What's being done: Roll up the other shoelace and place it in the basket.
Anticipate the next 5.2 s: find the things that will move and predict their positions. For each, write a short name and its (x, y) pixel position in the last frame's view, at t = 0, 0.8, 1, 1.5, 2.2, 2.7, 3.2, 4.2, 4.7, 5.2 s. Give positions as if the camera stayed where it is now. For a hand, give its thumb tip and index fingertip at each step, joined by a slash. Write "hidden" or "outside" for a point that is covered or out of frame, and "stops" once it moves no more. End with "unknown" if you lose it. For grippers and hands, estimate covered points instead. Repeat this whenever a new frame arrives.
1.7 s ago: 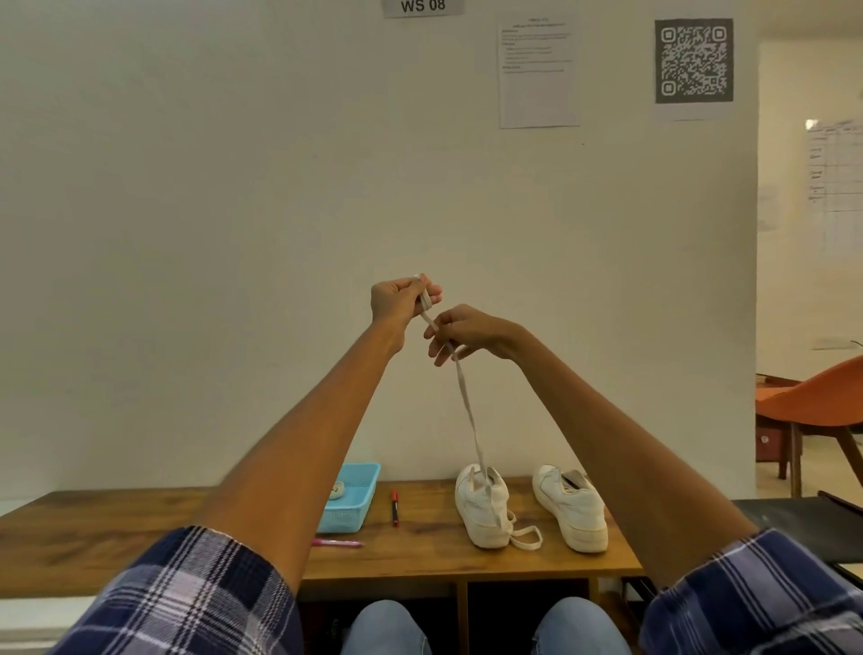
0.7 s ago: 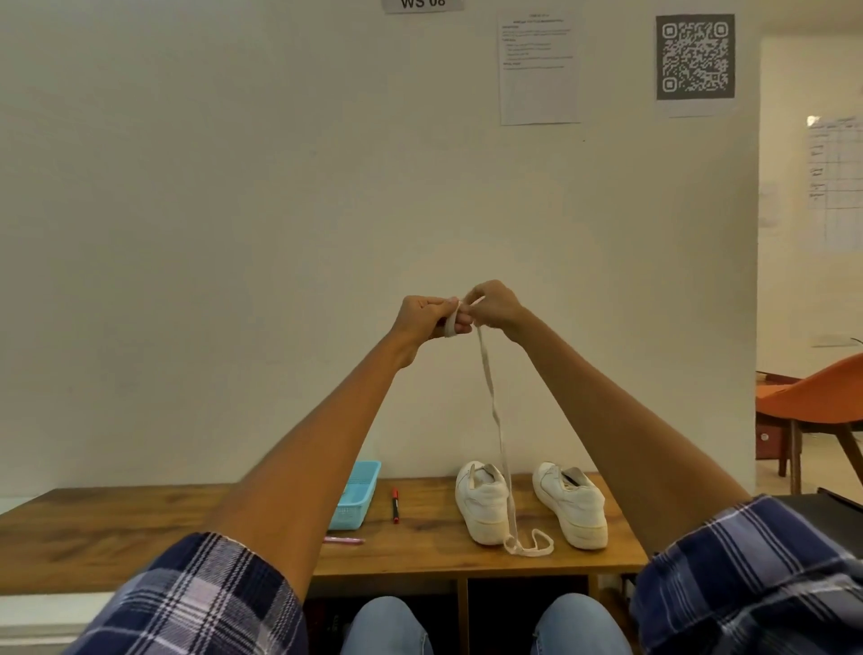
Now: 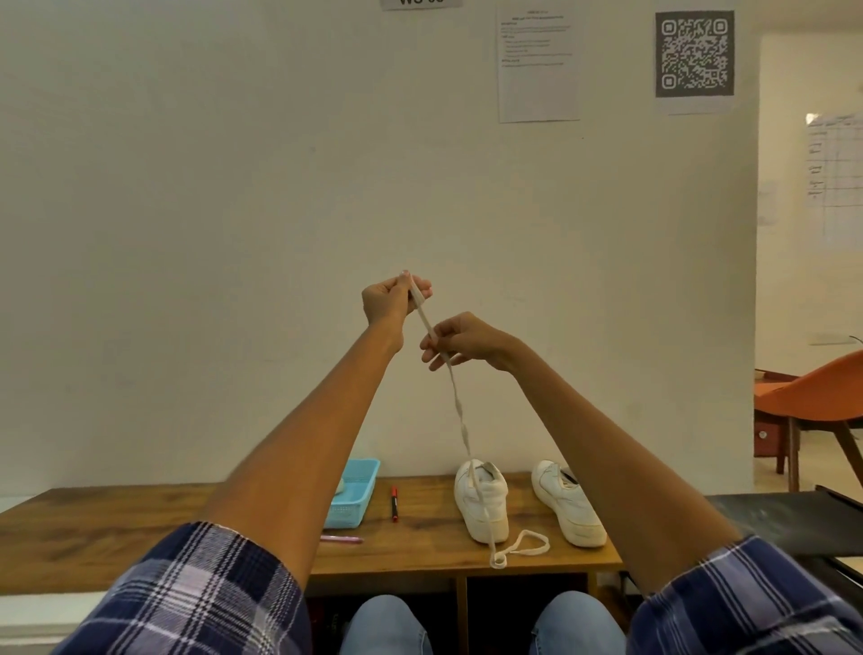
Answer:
flat white shoelace: (450, 371) (489, 382) (451, 367) (450, 372) (493, 362) (444, 351) (457, 344) (438, 321) (444, 345) (447, 344)
left hand: (406, 277)/(421, 284) (457, 310)/(469, 322) (445, 299)/(460, 309) (413, 285)/(428, 292) (456, 310)/(463, 327) (440, 291)/(457, 303) (428, 306)/(436, 317) (437, 290)/(445, 306) (443, 326)/(452, 344) (450, 316)/(463, 335)
right hand: (431, 341)/(422, 349) (458, 300)/(470, 319) (461, 330)/(452, 321) (429, 325)/(422, 341) (450, 291)/(461, 310) (446, 334)/(428, 320) (435, 301)/(433, 319) (434, 329)/(428, 343) (447, 300)/(451, 313) (466, 335)/(454, 338)

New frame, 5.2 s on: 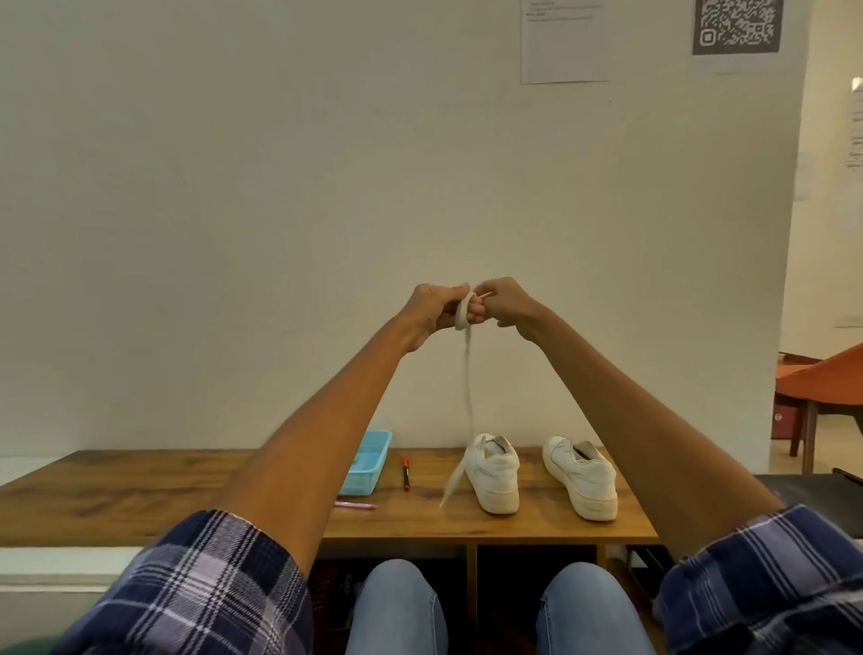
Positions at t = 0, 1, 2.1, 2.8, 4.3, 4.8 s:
flat white shoelace: (464, 315) (420, 295) (463, 315) (404, 287) (462, 309) (455, 312)
left hand: (467, 286)/(480, 305) (403, 268)/(418, 278) (466, 286)/(475, 316) (393, 268)/(395, 273) (464, 283)/(476, 298) (457, 287)/(465, 301)
right hand: (483, 307)/(470, 309) (463, 343)/(470, 357) (491, 266)/(486, 275) (482, 312)/(487, 327) (460, 331)/(447, 328) (450, 338)/(449, 344)

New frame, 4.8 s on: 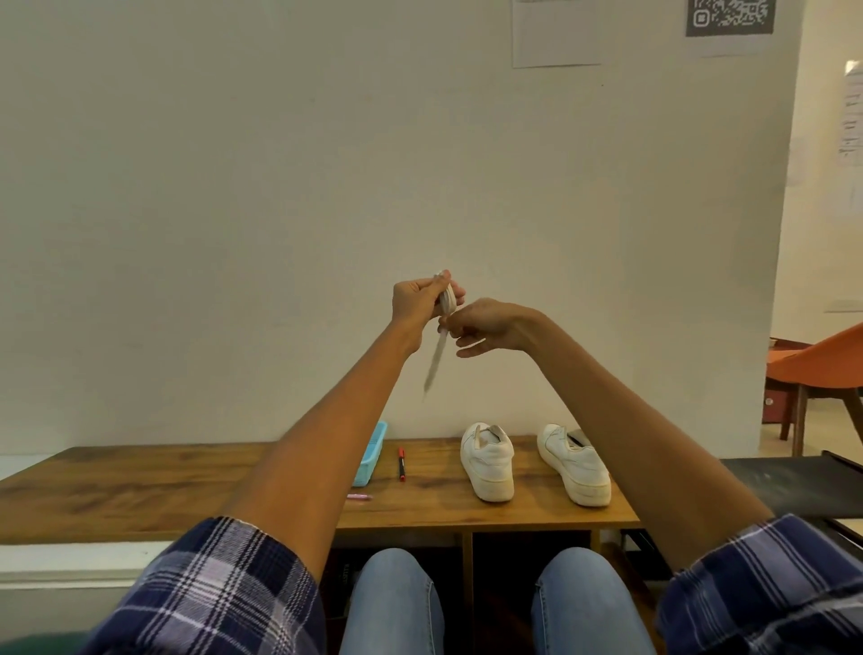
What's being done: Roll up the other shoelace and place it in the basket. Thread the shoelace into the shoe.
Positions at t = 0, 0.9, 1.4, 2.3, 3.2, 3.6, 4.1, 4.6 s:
flat white shoelace: (446, 301) (462, 322) (416, 347) (342, 421) (365, 444) stops
white shoelace: hidden hidden hidden hidden (341, 470) (341, 470) (331, 437) (426, 376)
left hand: (448, 275)/(457, 290) (463, 299)/(474, 314) (410, 328)/(425, 335) (327, 416)/(344, 422) (318, 448)/(316, 445) (317, 444)/(316, 445) (306, 424)/(316, 421) (422, 369)/(422, 370)
right hand: (442, 327)/(441, 333) (462, 288)/(462, 320) (421, 349)/(412, 351) (343, 422)/(340, 431) (374, 434)/(371, 432) (352, 423)/(357, 432) (334, 435)/(344, 438) (442, 353)/(443, 357)

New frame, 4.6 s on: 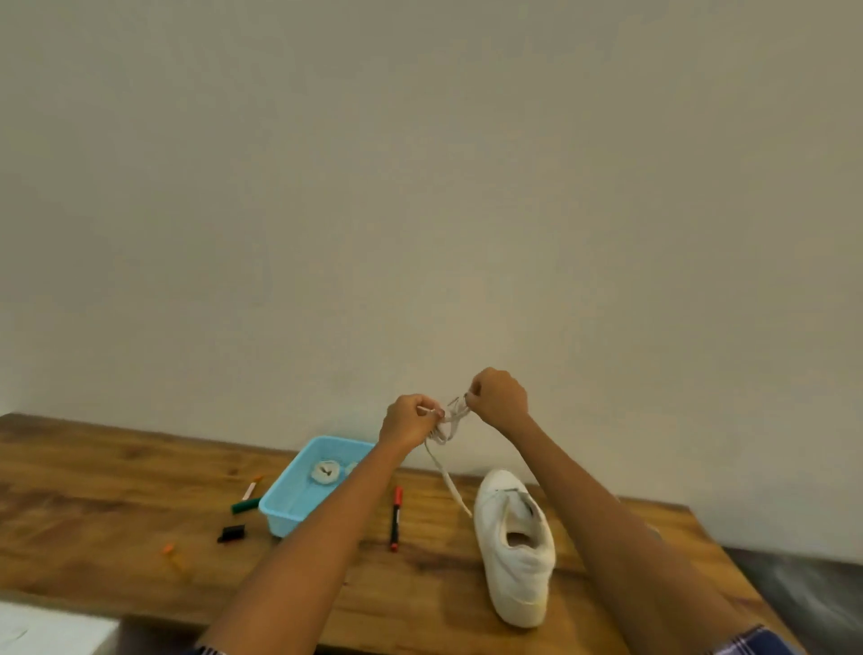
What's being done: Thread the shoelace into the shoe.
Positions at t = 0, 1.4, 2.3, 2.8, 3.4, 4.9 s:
white shoelace: (446, 424) (576, 388) (537, 360) (522, 406) (503, 421) (493, 484)
left hand: (442, 415)/(442, 417) (475, 457)/(465, 463) (439, 306)/(465, 316) (535, 374)/(531, 394) (515, 376)/(525, 396) (513, 421)/(501, 426)
right hand: (474, 393)/(474, 397) (582, 298)/(567, 320) (599, 407)/(599, 405) (550, 379)/(545, 389) (521, 411)/(516, 392) (544, 416)/(552, 411)

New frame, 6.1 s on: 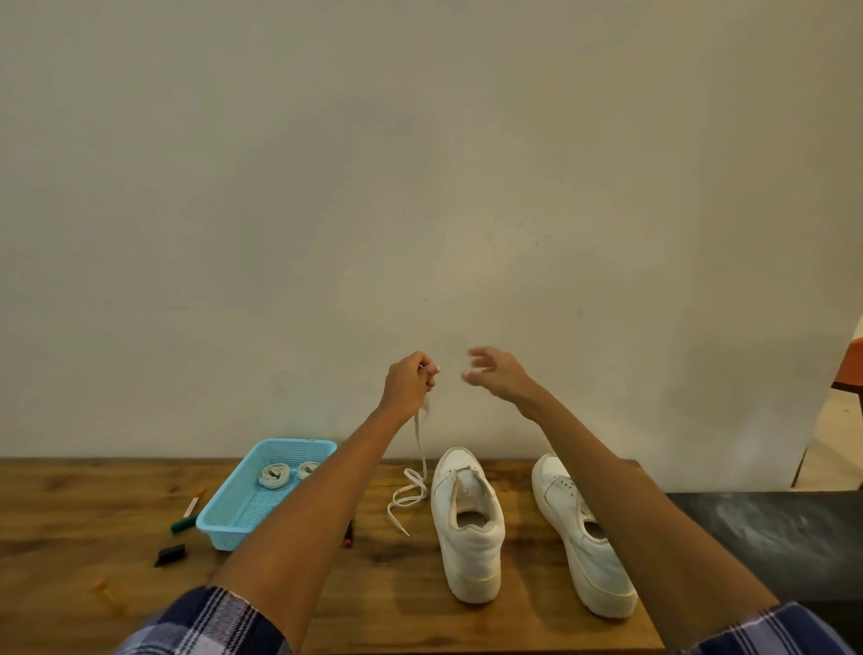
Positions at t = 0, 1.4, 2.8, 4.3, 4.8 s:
white shoelace: (413, 479) (404, 508) (412, 524) (384, 504) (401, 518)
left hand: (426, 366)/(431, 375) (446, 409)/(452, 413) (442, 448)/(444, 454) (459, 419)/(464, 422) (466, 464)/(467, 463)
right hand: (461, 371)/(469, 354) (451, 414)/(453, 420) (460, 476)/(456, 482) (475, 431)/(475, 432) (478, 464)/(476, 466)

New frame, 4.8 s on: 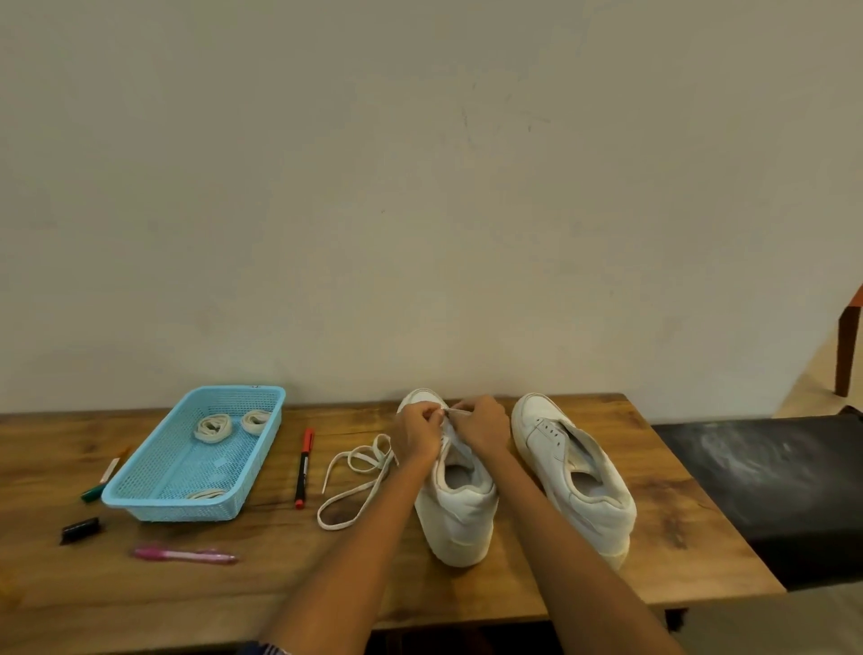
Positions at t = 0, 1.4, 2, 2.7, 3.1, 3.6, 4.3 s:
white shoelace: (361, 473) (359, 476) (364, 470) (372, 459) (376, 454) (376, 448) (442, 421)
left hand: (437, 410)/(438, 408) (426, 413)/(432, 423) (431, 423)/(426, 415) (433, 420)/(433, 428) (434, 418)/(438, 423) (433, 419)/(436, 428) (402, 424)/(397, 436)
right hand: (451, 410)/(449, 411) (446, 413)/(439, 417) (510, 363)/(510, 349) (490, 339)/(497, 357) (523, 355)/(511, 371) (455, 406)/(459, 415) (472, 386)/(474, 392)

